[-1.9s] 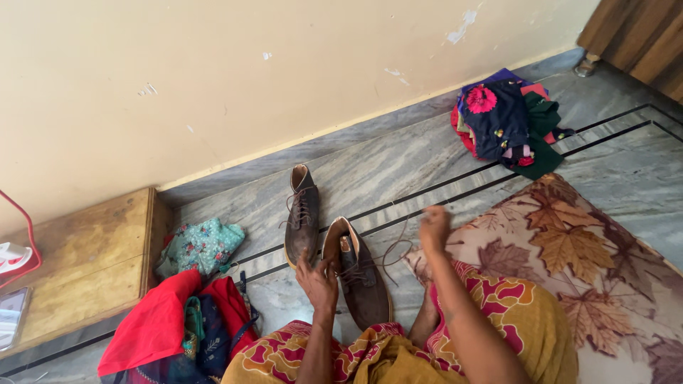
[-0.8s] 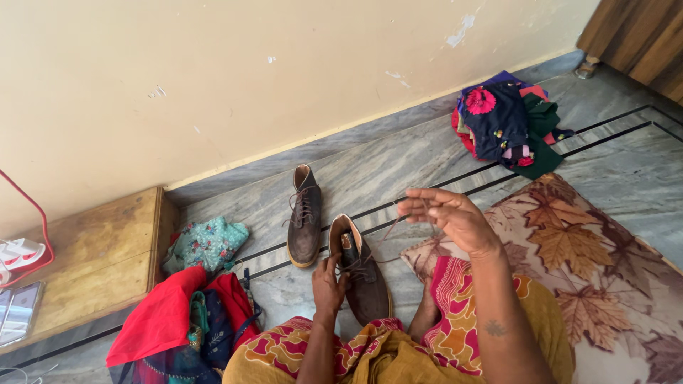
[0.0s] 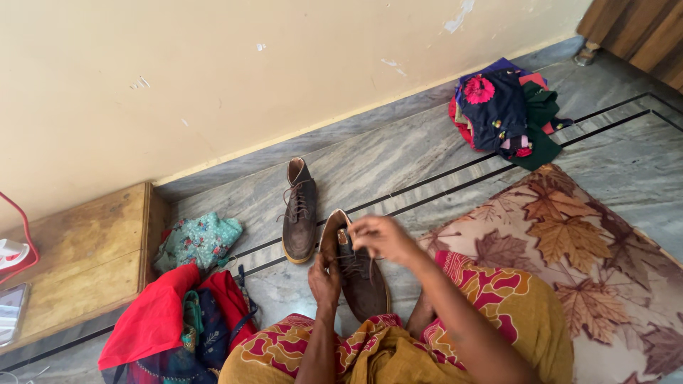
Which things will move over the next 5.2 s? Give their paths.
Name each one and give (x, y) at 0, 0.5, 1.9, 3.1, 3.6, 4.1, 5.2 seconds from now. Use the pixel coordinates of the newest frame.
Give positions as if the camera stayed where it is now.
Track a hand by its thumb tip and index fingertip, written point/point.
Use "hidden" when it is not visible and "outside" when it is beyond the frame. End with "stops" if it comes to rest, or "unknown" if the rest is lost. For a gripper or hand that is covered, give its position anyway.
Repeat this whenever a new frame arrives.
brown leather ankle boot: (356, 269) (354, 267) (353, 270) (365, 288) (365, 288) (365, 288) (355, 269)
thin brown shoelace: (359, 256) (339, 262) (331, 266) (354, 274) (362, 287) (362, 272) (342, 261)
left hand: (332, 262)/(326, 259) (330, 261)/(320, 261) (307, 264)/(311, 263) (184, 314)/(188, 313) (326, 280)/(331, 268) (377, 262)/(380, 251) (337, 250)/(342, 237)
right hand: (358, 240)/(353, 235) (343, 262)/(344, 261) (344, 263)/(340, 262) (418, 240)/(407, 239) (400, 248)/(389, 244) (373, 271)/(363, 260) (343, 251)/(355, 240)

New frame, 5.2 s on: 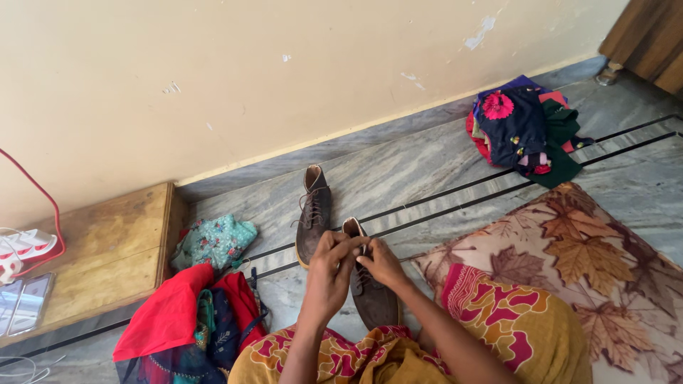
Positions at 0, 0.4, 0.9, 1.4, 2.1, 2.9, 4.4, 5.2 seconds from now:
thin brown shoelace: (362, 268) (373, 268) (377, 265) (378, 266) (387, 250) (380, 265) (380, 252) (376, 257)
left hand: (357, 256)/(363, 244) (367, 259)/(368, 257) (371, 261)/(371, 260) (371, 261)/(372, 258) (345, 264)/(339, 258) (348, 270)/(346, 268) stops
right hand: (359, 258)/(371, 248) (378, 254)/(376, 256) (379, 255)/(377, 257) (379, 261)/(375, 259) (460, 205)/(459, 205) (409, 263)/(407, 263) (416, 219)/(420, 216) (383, 233)/(380, 233)

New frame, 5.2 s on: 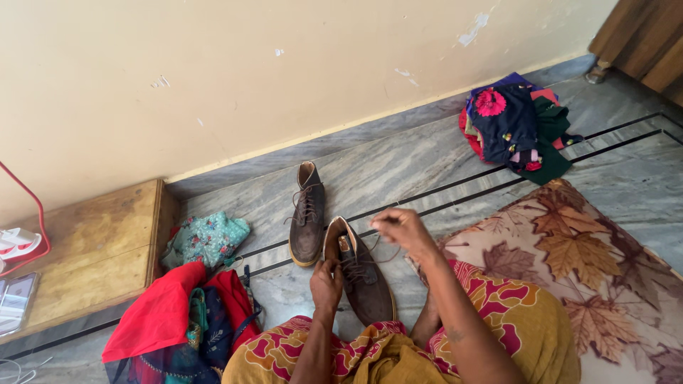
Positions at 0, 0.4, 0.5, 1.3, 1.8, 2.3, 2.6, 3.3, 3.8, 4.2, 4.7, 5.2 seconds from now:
brown leather ankle boot: (360, 274) (359, 274) (360, 274) (357, 275) (357, 273) (359, 276) (357, 277) (359, 278) (364, 293) stops
thin brown shoelace: (369, 251) (348, 263) (346, 265) (340, 269) (341, 267) (341, 270) (342, 273) (343, 267) (349, 268) (353, 281) (356, 288) (345, 276)
left hand: (339, 265)/(337, 260) (335, 265)/(325, 255) (334, 266)/(321, 254) (335, 267)/(329, 261) (336, 266)/(333, 261) (332, 268)/(335, 263) (334, 268)/(334, 265) (268, 277)/(274, 273) (220, 294)/(223, 296) (253, 278)/(251, 276) (335, 269)/(334, 261) (326, 265)/(332, 265)
right hand: (376, 227)/(372, 226) (349, 261)/(350, 259) (348, 263)/(349, 261) (344, 266)/(345, 264) (343, 264)/(346, 263) (343, 267)/(343, 264) (348, 273)/(342, 266) (370, 269)/(367, 254) (388, 242)/(385, 242) (411, 243)/(405, 245) (380, 258)/(375, 255) (339, 257)/(333, 258)

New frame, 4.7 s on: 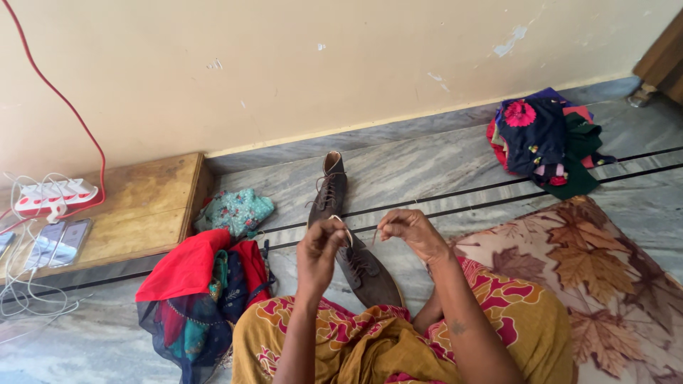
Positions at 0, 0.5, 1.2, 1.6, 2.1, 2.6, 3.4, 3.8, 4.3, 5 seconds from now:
thin brown shoelace: (360, 254) (352, 249) (363, 255) (381, 247) (370, 248) stops
left hand: (342, 232)/(343, 226) (336, 234)/(341, 235) (344, 245)/(347, 244) (367, 253)/(370, 250) (355, 242)/(353, 241) (358, 242)/(358, 239) (359, 239)/(356, 236) (362, 245)/(360, 242) (361, 243)/(357, 240) (363, 244)/(363, 243)
right hand: (385, 232)/(381, 229) (349, 232)/(344, 234) (373, 232)/(374, 230) (387, 226)/(384, 228) (374, 242)/(374, 241) (372, 244)/(371, 243) (372, 245)/(370, 242) (375, 246)/(372, 244) stops

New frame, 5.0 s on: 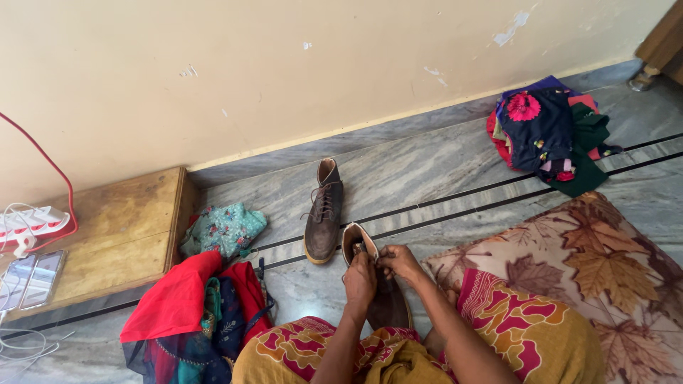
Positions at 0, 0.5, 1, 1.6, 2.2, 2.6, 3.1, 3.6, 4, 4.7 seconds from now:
thin brown shoelace: (379, 268) (398, 239) (400, 248) (365, 270) (360, 270) (358, 267) (357, 271) (364, 263) (364, 264) (371, 267)
left hand: (370, 260)/(369, 259) (356, 254)/(352, 251) (368, 257)/(351, 257) (346, 256)/(349, 261) (349, 260)/(352, 264) (353, 262)/(355, 263) (353, 267)/(353, 265) (286, 274)/(284, 274) (339, 272)/(336, 259) (332, 266)/(336, 265)
right hand: (378, 260)/(378, 260) (445, 199)/(447, 201) (433, 209)/(438, 199) (371, 266)/(373, 268) (364, 267)/(367, 269) (363, 265)/(366, 267) (364, 269)/(362, 268) (389, 238)/(386, 238) (376, 261)/(378, 254) (403, 259)/(404, 255)

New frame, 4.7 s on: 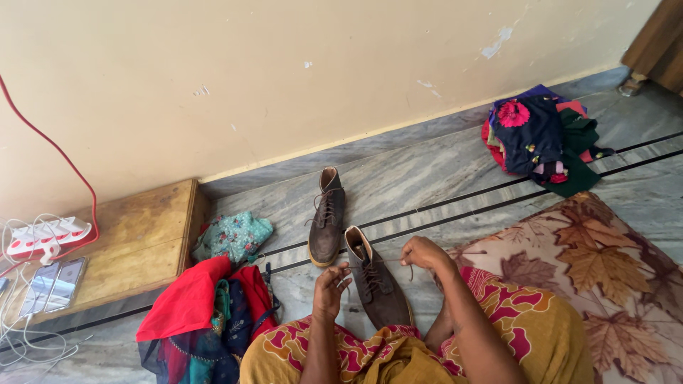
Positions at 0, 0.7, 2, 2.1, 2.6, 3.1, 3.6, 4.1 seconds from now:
thin brown shoelace: (371, 272) (367, 277) (382, 265) (381, 265) (383, 264) (382, 262) (397, 259) (376, 276)
left hand: (334, 271)/(337, 271) (354, 271)/(360, 262) (376, 257)/(371, 255) (377, 256)/(371, 254) (377, 256)/(373, 256) (375, 257)/(373, 254) (360, 256)/(357, 258) (361, 274)/(349, 264)
right hand: (402, 263)/(403, 259) (375, 262)/(369, 253) (383, 256)/(382, 256) (383, 257)/(382, 256) (383, 258)/(382, 256) (385, 260)/(382, 255) (436, 223)/(433, 222) (383, 271)/(385, 262)

